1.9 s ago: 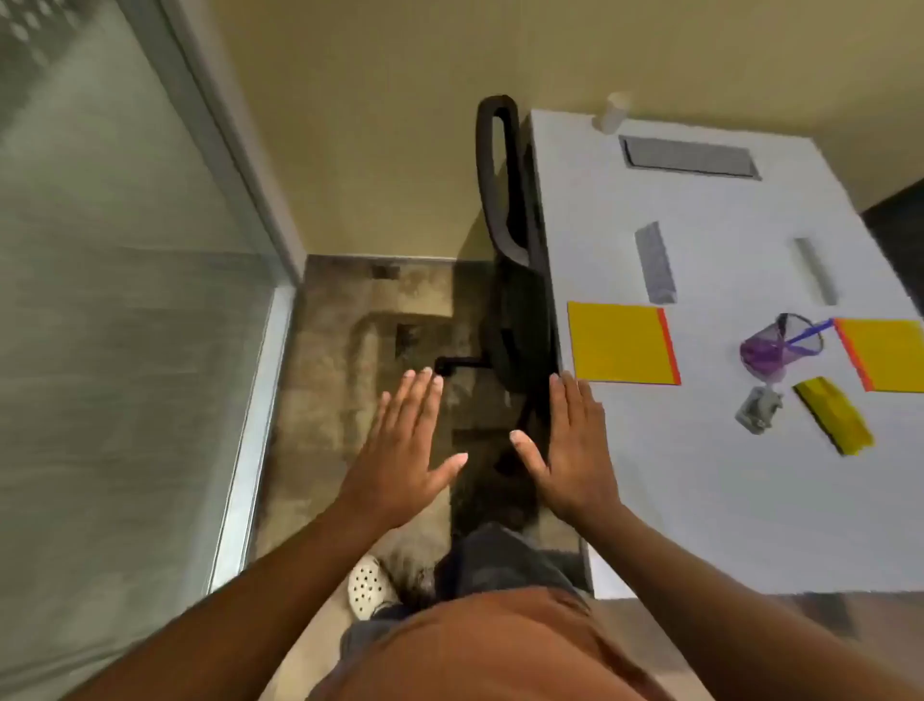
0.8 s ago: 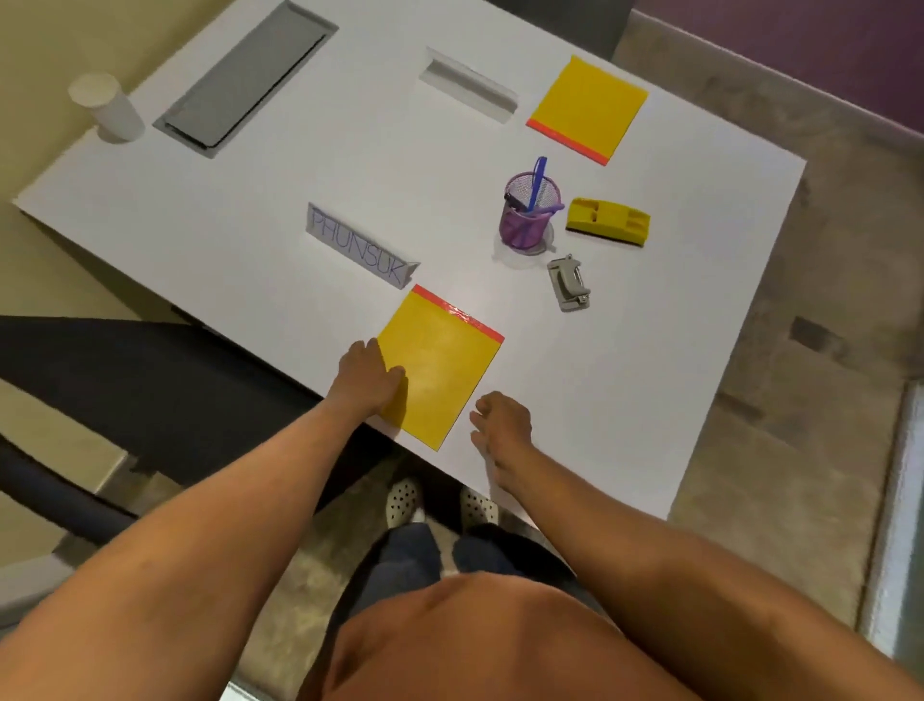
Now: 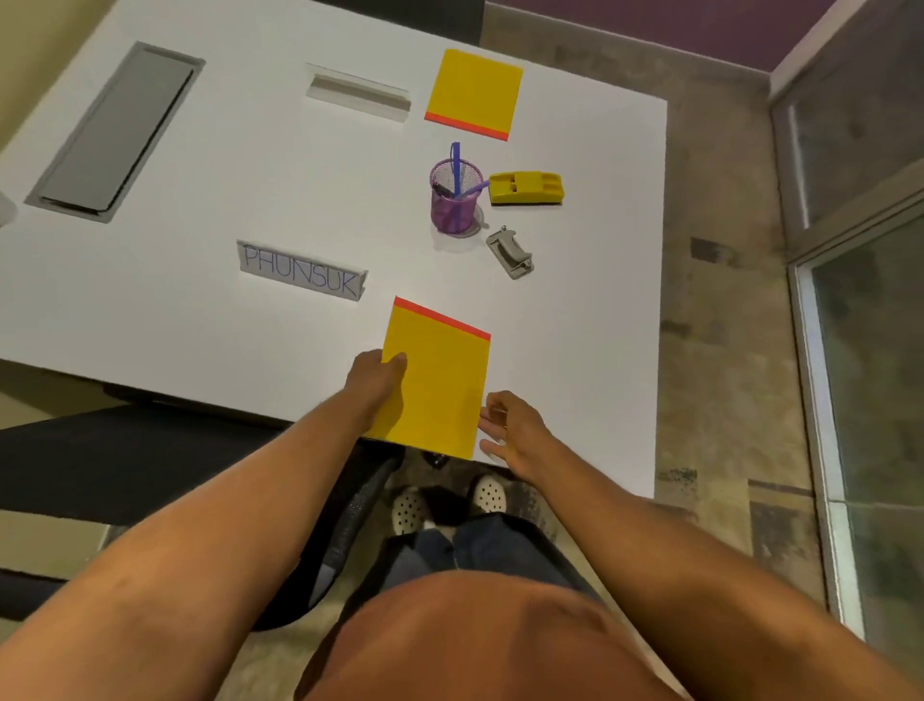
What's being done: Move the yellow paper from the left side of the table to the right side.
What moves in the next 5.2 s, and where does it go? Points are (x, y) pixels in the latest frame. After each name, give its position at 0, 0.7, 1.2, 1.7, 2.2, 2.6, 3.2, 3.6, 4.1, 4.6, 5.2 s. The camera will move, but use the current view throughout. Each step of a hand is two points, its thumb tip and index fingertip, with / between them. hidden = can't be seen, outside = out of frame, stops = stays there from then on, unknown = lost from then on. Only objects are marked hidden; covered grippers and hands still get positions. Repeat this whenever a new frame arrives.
yellow notepad with red binding: (430, 380) (710, 460) (919, 530) outside outside outside outside outside outside outside outside
left hand: (400, 355)/(399, 366) (692, 418)/(694, 419) outside/(919, 493) outside outside outside outside outside outside outside outside
right hand: (487, 398)/(479, 405) (767, 500)/(752, 486) outside outside outside outside outside outside outside outside outside

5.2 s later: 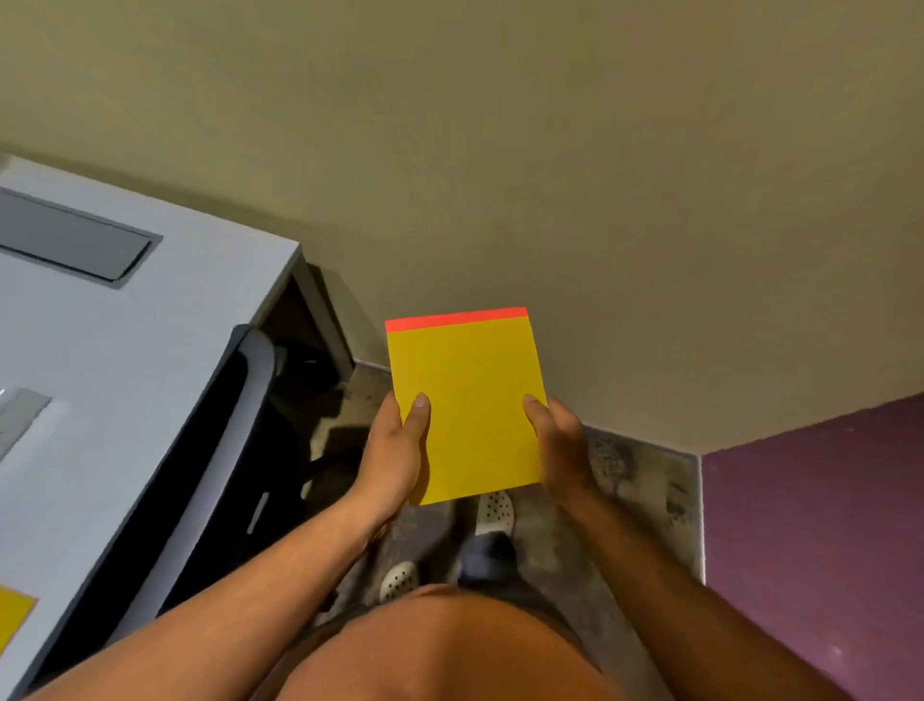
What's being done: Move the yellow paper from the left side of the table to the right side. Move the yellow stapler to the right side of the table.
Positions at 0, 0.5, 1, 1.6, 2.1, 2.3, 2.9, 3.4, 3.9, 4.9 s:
yellow notepad with red binding: (468, 405) (351, 282) (234, 252) (202, 269) (192, 256) (192, 255) (182, 248) stops
left hand: (418, 399)/(426, 381) (324, 280)/(283, 271) (183, 265)/(142, 254) (177, 276)/(146, 279) (170, 267)/(162, 271) (170, 268)/(160, 271) (174, 272)/(138, 278) (97, 277)/(33, 253) (43, 313)/outside outside
right hand: (529, 402)/(512, 407) (397, 244)/(403, 260) (255, 221)/(260, 201) (209, 237)/(213, 210) (199, 228)/(206, 203) (200, 230)/(207, 204) (197, 236)/(191, 209) (112, 267)/(76, 236) (53, 270)/(0, 220) outside

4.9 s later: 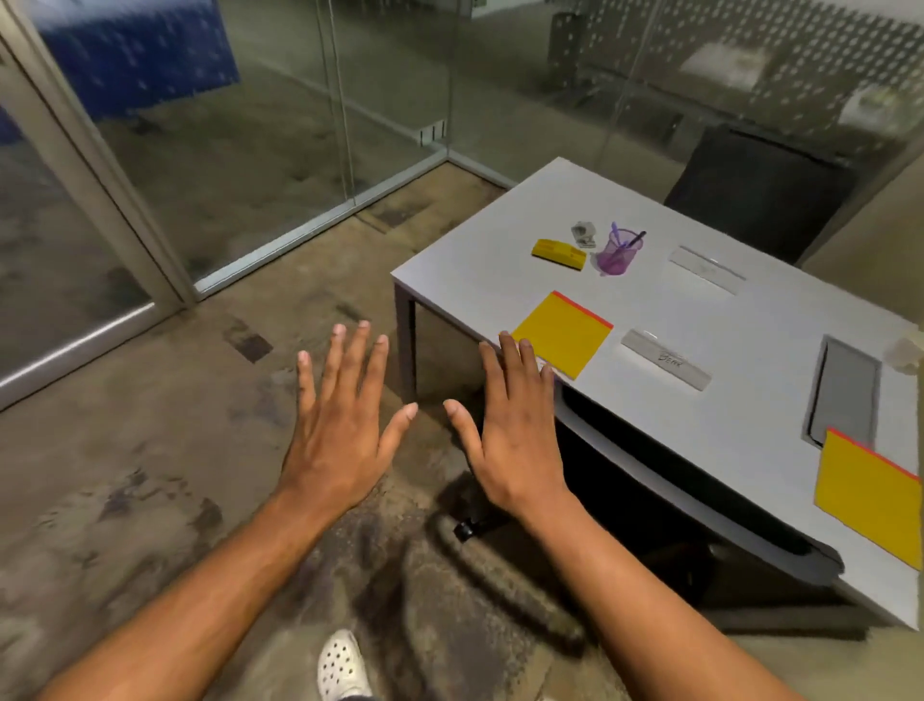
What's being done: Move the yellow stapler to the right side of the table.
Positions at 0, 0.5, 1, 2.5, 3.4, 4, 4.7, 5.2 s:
yellow notepad with red binding: (563, 334) (563, 334) (563, 334) (559, 336) (547, 297) (457, 395) (515, 615) outside
left hand: (408, 403)/(376, 337) (333, 330)/(310, 276) (421, 247)/(409, 208) (529, 310)/(529, 315) (552, 267)/(561, 277) (484, 344)/(496, 353) (560, 546)/(575, 569) (803, 676)/outside
right hand: (453, 396)/(489, 346) (370, 306)/(407, 275) (443, 246)/(471, 233) (585, 332)/(592, 355) (562, 300)/(547, 301) (417, 429)/(409, 425) outside/(452, 700) outside

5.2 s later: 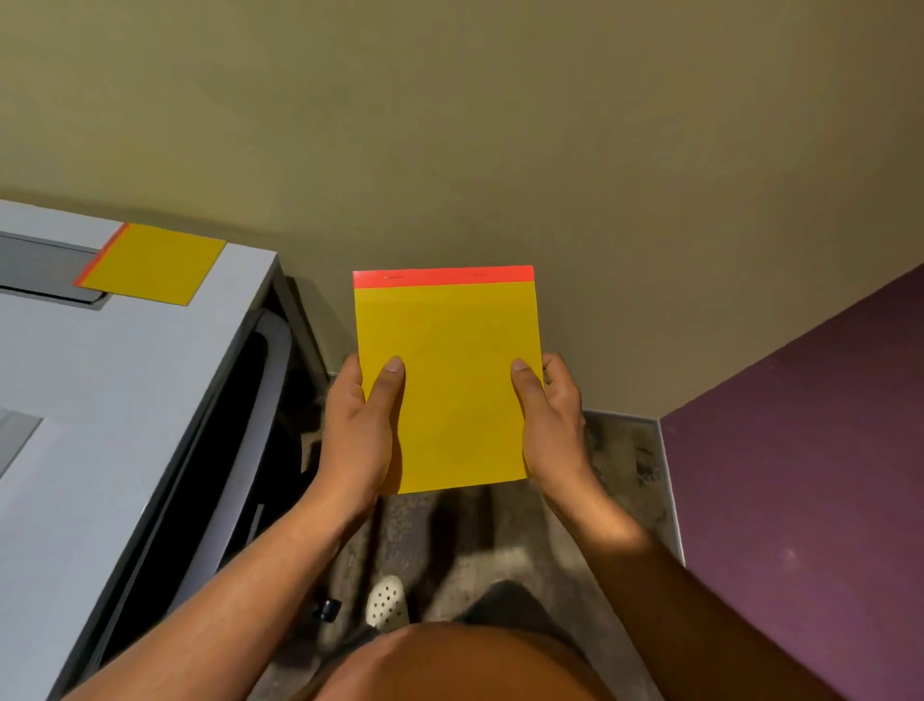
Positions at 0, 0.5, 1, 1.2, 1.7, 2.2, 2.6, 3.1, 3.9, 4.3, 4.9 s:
yellow notepad with red binding: (450, 377) (392, 290) (290, 265) (263, 264) (202, 281) (175, 280) (167, 286) (171, 289) (161, 274) stops
left hand: (390, 362)/(401, 340) (359, 256)/(355, 241) (252, 241)/(252, 236) (213, 245)/(210, 224) (152, 277)/(129, 270) (142, 277)/(128, 281) (134, 287)/(121, 285) (139, 293)/(130, 296) (146, 265)/(89, 250) (129, 257)/(31, 233) (160, 297)/(19, 300)
right hand: (516, 361)/(511, 378) (451, 239)/(447, 245) (322, 200)/(316, 202) (290, 205)/(283, 194) (218, 235)/(210, 224) (176, 235)/(184, 230) (172, 244)/(176, 217) (177, 245)/(181, 220) (164, 236)/(141, 212) (128, 236)/(85, 189) (163, 264)/(89, 206)

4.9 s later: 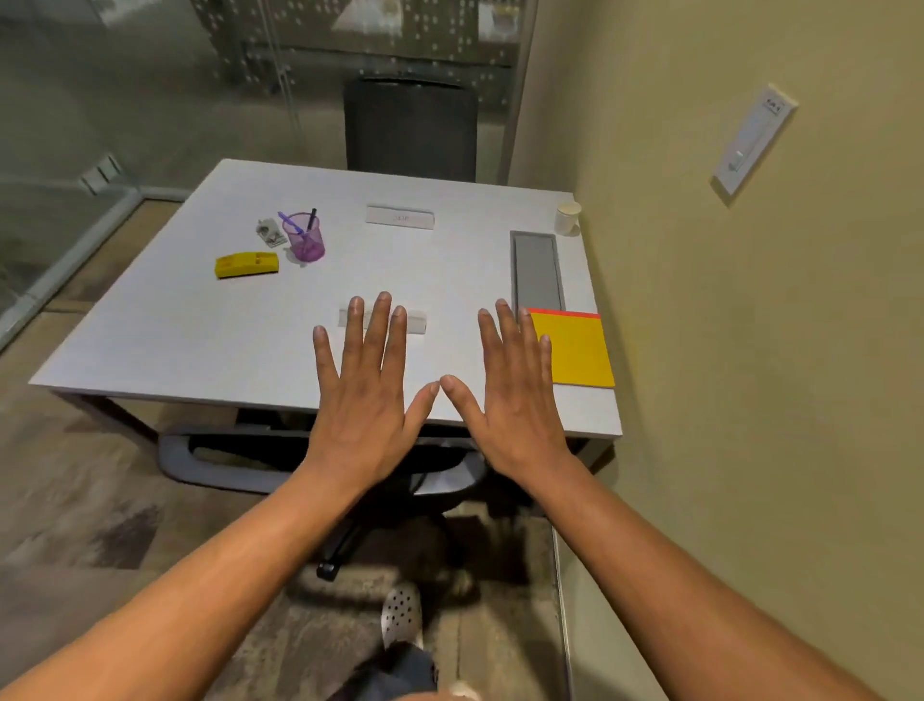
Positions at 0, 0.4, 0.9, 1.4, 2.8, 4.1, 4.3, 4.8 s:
left hand: (430, 379)/(389, 309) (249, 479)/(166, 414) outside outside outside (128, 183)/(165, 173) (157, 187)/(195, 182) (202, 225)/(234, 227)
right hand: (451, 372)/(490, 309) (267, 465)/(309, 370) outside outside outside (121, 184)/(166, 196) (137, 187)/(175, 202) (173, 237)/(196, 254)

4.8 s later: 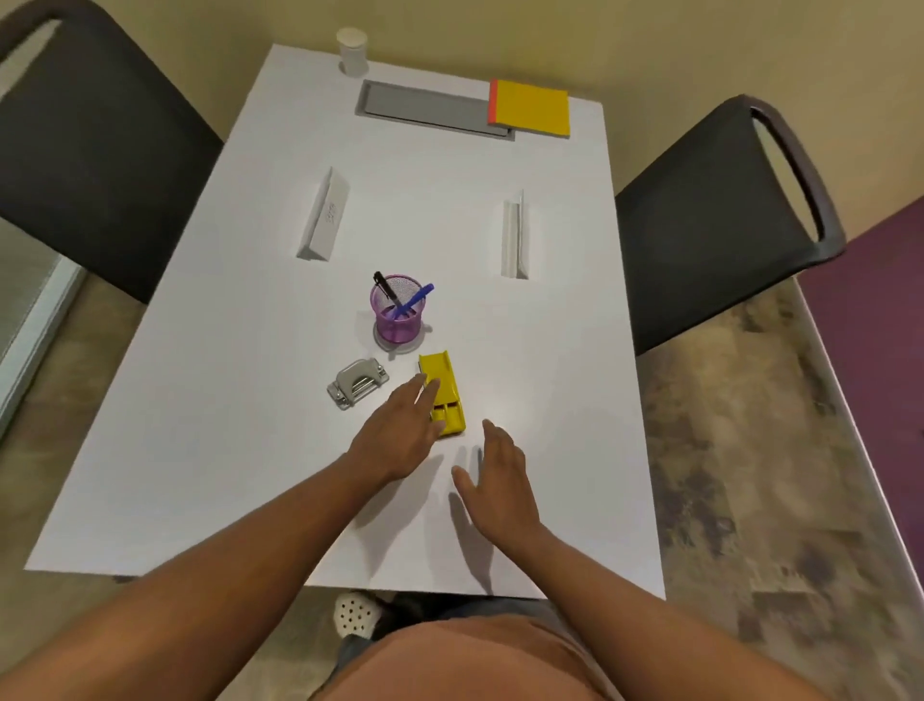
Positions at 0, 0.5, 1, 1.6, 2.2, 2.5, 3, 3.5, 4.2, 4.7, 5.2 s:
yellow stapler with black base: (442, 393) (442, 387) (459, 411) (536, 545) outside outside outside outside outside (915, 142) (811, 73)
left hand: (441, 416)/(432, 376) (430, 387)/(437, 350) (433, 431)/(433, 386) (515, 563)/(508, 514) outside outside outside outside outside outside/(897, 133) (839, 50)/(795, 66)
right hand: (458, 466)/(489, 421) (432, 413)/(460, 401) (473, 436)/(473, 393) (564, 542)/(566, 530) outside outside outside outside outside outside/(919, 138) (820, 76)/(810, 74)

